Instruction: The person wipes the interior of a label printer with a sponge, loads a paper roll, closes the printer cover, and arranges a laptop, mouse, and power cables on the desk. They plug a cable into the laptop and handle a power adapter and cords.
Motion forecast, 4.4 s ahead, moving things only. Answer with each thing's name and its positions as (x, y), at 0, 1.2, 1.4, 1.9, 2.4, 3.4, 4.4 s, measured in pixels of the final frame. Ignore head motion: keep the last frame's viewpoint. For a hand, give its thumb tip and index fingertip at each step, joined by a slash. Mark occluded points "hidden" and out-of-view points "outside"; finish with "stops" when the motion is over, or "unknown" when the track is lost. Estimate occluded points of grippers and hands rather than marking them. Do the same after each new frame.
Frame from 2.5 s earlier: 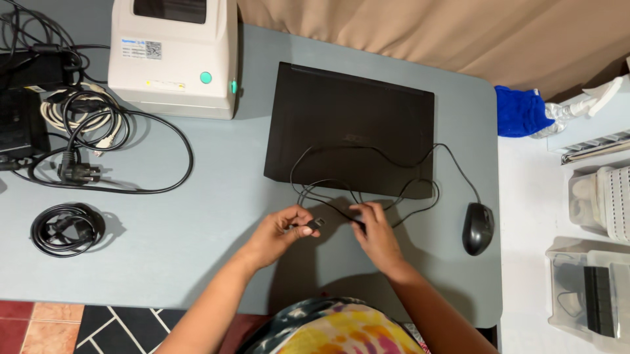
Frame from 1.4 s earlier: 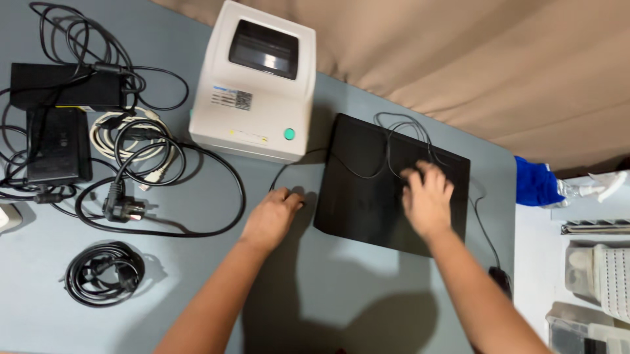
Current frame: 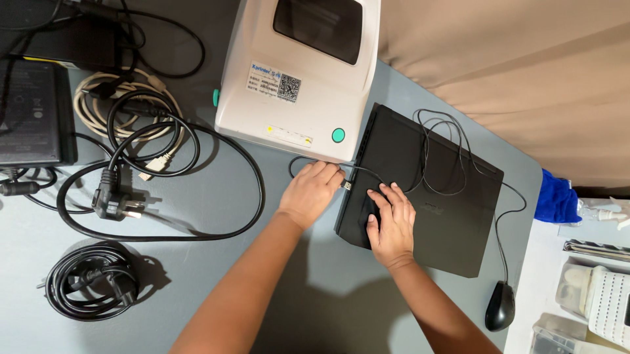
black Acer laptop: (421, 192) (421, 192) (421, 192) (399, 194) (388, 232) stops
thin black USB mouse cable: (428, 157) (467, 159) (508, 174) (603, 256) (603, 256) outside outside
left hand: (332, 188)/(340, 176) (338, 185)/(349, 171) (349, 188)/(349, 168) (338, 175)/(329, 158) (328, 220)/(322, 202) (425, 213)/(458, 187) (481, 219)/(479, 215)
right hand: (373, 217)/(372, 192) (372, 216)/(373, 190) (436, 222)/(456, 206) (449, 241)/(458, 242) (441, 275)/(448, 272) (510, 238)/(513, 237) outside

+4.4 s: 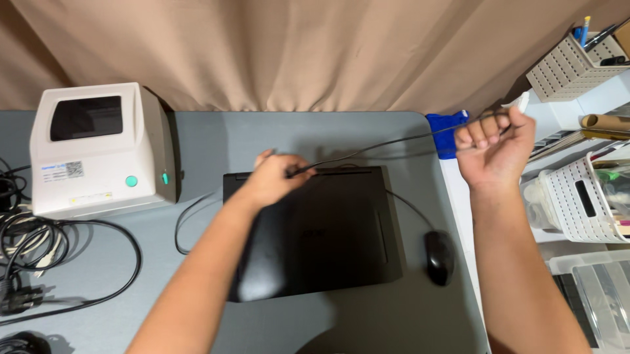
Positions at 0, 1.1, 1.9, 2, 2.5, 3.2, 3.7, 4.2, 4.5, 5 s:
thin black USB mouse cable: (369, 148) (286, 100) (308, 121) (311, 113) (323, 108) (360, 144) (397, 146) (433, 141) stops
left hand: (307, 180)/(309, 177) (274, 155)/(274, 157) (230, 156)/(231, 156) (236, 156)/(237, 156) (259, 156)/(259, 155) (303, 162)/(307, 160) (339, 175)/(335, 159) (357, 176)/(354, 157) (357, 174)/(355, 162) (364, 179)/(345, 155)
right hand: (515, 106)/(506, 126) (310, 164)/(299, 143) (391, 144)/(394, 142) (409, 147)/(408, 133) (386, 175)/(390, 161) (450, 166)/(446, 164) (471, 189)/(470, 189) (384, 172)/(386, 161) (383, 168)/(381, 155) (385, 171)/(383, 163)

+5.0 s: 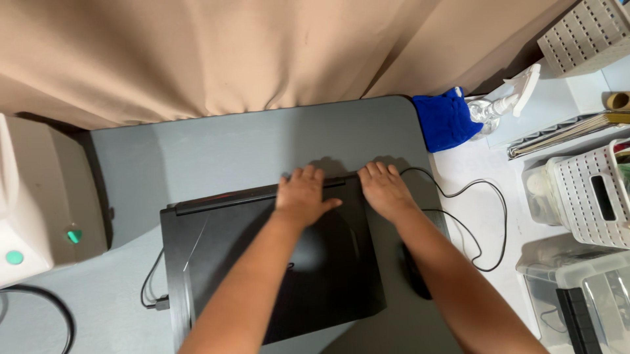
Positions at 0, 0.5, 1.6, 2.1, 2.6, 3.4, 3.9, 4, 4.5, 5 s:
thin black USB mouse cable: (433, 181) (431, 182) (388, 186) (330, 201) (193, 212) (178, 206) (164, 201) (177, 194) (204, 192) (212, 203)
left hand: (340, 204)/(317, 171) (320, 203)/(301, 176) (294, 149)/(304, 140) (297, 196)/(298, 180) (172, 176)/(170, 162) (152, 182)/(151, 168) (143, 190)/(149, 175) (147, 192)/(156, 180) (157, 202)/(164, 192) (154, 204)/(163, 202)
right hand: (368, 184)/(365, 174) (369, 189)/(373, 185) (434, 180)/(428, 165) (374, 144)/(370, 139) (360, 144)/(352, 137) (343, 198)/(344, 192) (346, 172)/(342, 164) (350, 165)/(346, 158) (357, 168)/(357, 163) (363, 178)/(361, 169)

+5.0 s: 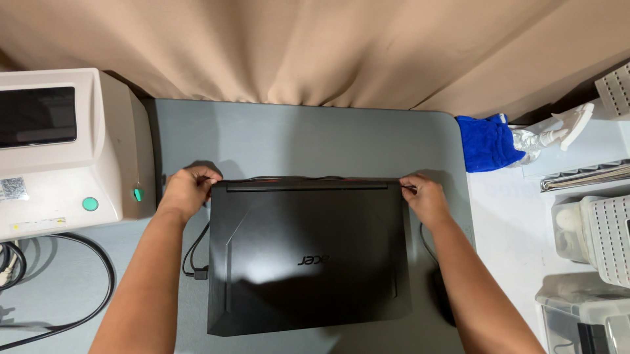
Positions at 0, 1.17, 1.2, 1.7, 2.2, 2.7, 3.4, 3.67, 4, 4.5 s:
black computer mouse: (443, 297) (443, 297) (443, 297) (443, 297) (443, 297) (443, 297) (443, 297) (443, 297) (462, 327) (450, 298)
thin black USB mouse cable: (310, 178) (193, 246) (193, 246) (195, 246) (195, 245) (301, 244) (466, 243) stops
left hand: (211, 181)/(218, 181) (238, 194)/(212, 186) (240, 193)/(212, 184) (236, 196)/(213, 197) (234, 187)/(211, 196) (234, 195)/(212, 190) (232, 186)/(201, 182) (260, 215)/(230, 185) (321, 267)/(319, 231) (331, 329)/(323, 262)
right hand: (403, 188)/(401, 180) (402, 197)/(400, 190) (402, 197)/(400, 191) (405, 197)/(404, 191) (408, 196)/(406, 191) (391, 207)/(405, 193) (400, 196)/(402, 188) (428, 231)/(423, 218) (437, 318)/(452, 288) (430, 294)/(437, 273)

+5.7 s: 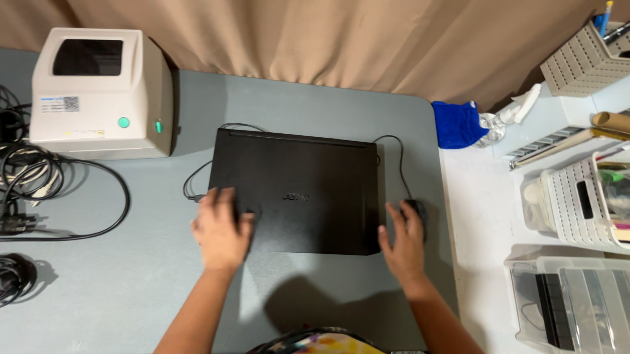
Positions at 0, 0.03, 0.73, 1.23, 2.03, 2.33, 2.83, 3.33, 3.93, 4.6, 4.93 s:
black Acer laptop: (295, 193) (295, 193) (293, 187) (284, 182) (284, 182) (284, 182) (283, 183) (282, 183) (286, 188) (286, 182) (291, 189)
thin black USB mouse cable: (401, 149) (401, 149) (401, 149) (225, 114) (236, 120) (237, 124) (237, 128) (302, 126) (315, 129) (298, 128) (308, 135)
left hand: (251, 220)/(230, 193) (239, 217)/(216, 194) (220, 216)/(204, 198) (194, 148)/(212, 131) (206, 130)/(223, 123) (208, 132)/(224, 126) (211, 135)/(217, 125) (210, 148)/(221, 121) (234, 133)/(224, 133) (222, 133)/(211, 135) (225, 138)/(220, 132)
right hand: (379, 228)/(390, 204) (373, 231)/(385, 205) (346, 254)/(357, 205) (305, 183)/(301, 166) (239, 134)/(253, 131) (237, 137)/(254, 135) (236, 137)/(253, 134) (237, 136)/(251, 131) (239, 138)/(258, 134) (316, 136)/(321, 125) (367, 135)/(366, 131)

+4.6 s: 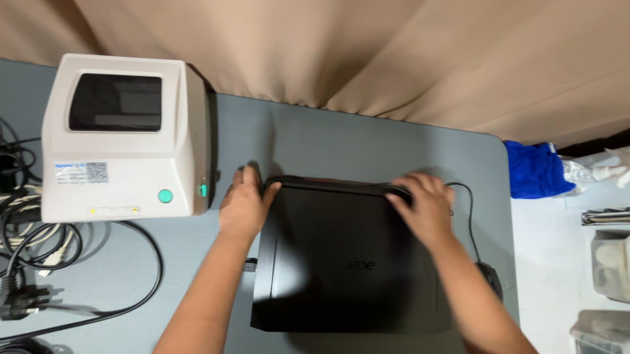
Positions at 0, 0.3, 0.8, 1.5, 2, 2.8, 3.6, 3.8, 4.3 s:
black Acer laptop: (354, 258) (354, 260) (354, 263) (351, 260) (350, 260) (338, 262) stops
thin black USB mouse cable: (364, 183) (369, 187) (444, 191) (457, 190) stops
left hand: (277, 185)/(261, 183) (278, 190)/(271, 180) (277, 188)/(263, 190) (279, 197)/(257, 197) (277, 206)/(257, 207) outside/(49, 346) outside outside outside
right hand: (389, 198)/(395, 185) (441, 198)/(439, 192) (446, 211)/(442, 204) (435, 207)/(441, 206) (436, 207)/(442, 204) (258, 310)/(245, 288) outside/(64, 336) outside outside

